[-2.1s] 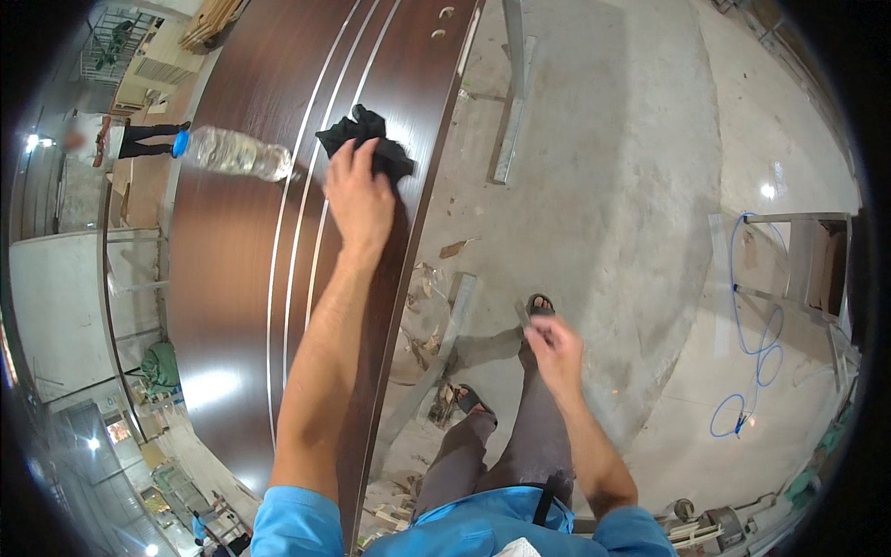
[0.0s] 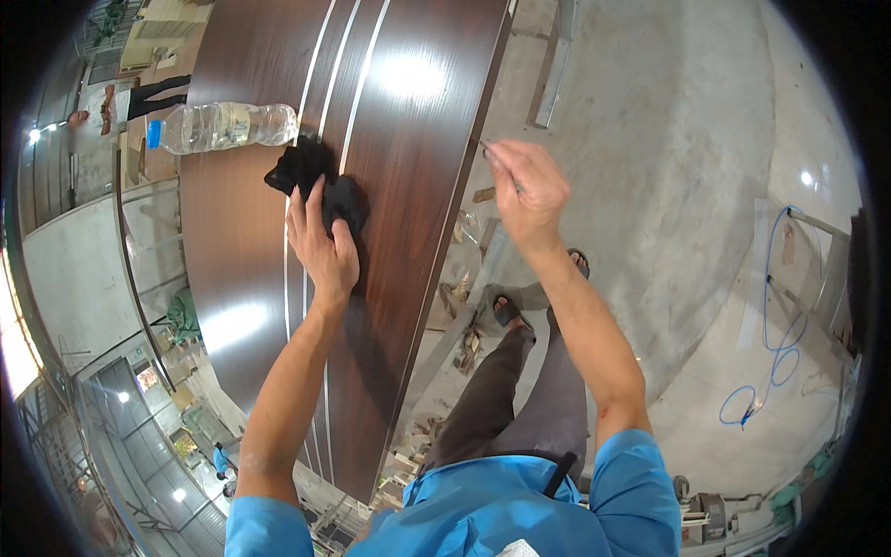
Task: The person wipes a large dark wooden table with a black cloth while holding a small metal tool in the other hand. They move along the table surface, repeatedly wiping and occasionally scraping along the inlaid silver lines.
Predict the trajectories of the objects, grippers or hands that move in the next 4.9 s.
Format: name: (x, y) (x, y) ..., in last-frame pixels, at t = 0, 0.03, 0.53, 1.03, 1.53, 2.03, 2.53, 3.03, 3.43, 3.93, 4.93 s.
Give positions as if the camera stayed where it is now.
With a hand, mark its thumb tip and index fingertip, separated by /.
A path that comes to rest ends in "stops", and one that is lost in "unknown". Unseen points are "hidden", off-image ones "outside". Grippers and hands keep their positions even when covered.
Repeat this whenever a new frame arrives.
black cloth: (319, 187) (319, 187) (372, 176) outside (390, 1) (397, 4) outside (383, 9) (375, 20) (391, 27) outside
small flat metal blade: (491, 153) (490, 164) (441, 362) (551, 195) (450, 187) (515, 106) (489, 243) (528, 42) outside outside outside
left hand: (334, 220)/(321, 175) (334, 218)/(321, 174) (407, 223)/(375, 164) (425, 10)/outside (411, 21)/outside (414, 17)/outside (424, 16)/outside (408, 50)/(397, 5) (399, 66)/(390, 19) (422, 69)/(401, 28) outside
right hand: (496, 148)/(494, 139) (491, 159)/(488, 151) (464, 358)/(456, 355) (556, 207)/(559, 198) (489, 204)/(468, 187) (512, 128)/(511, 115) (484, 255)/(481, 245) (522, 45)/(523, 37) outside outside outside

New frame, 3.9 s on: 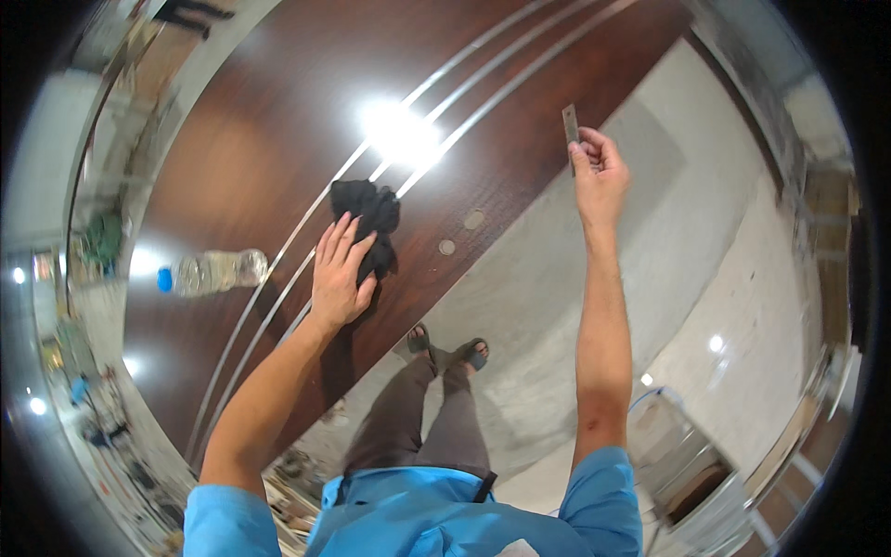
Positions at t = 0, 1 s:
black cloth: (366, 223) (397, 169)
left hand: (370, 275)/(372, 234) (438, 208)/(411, 153)
right hand: (575, 147)/(577, 138) (562, 132)/(565, 121)

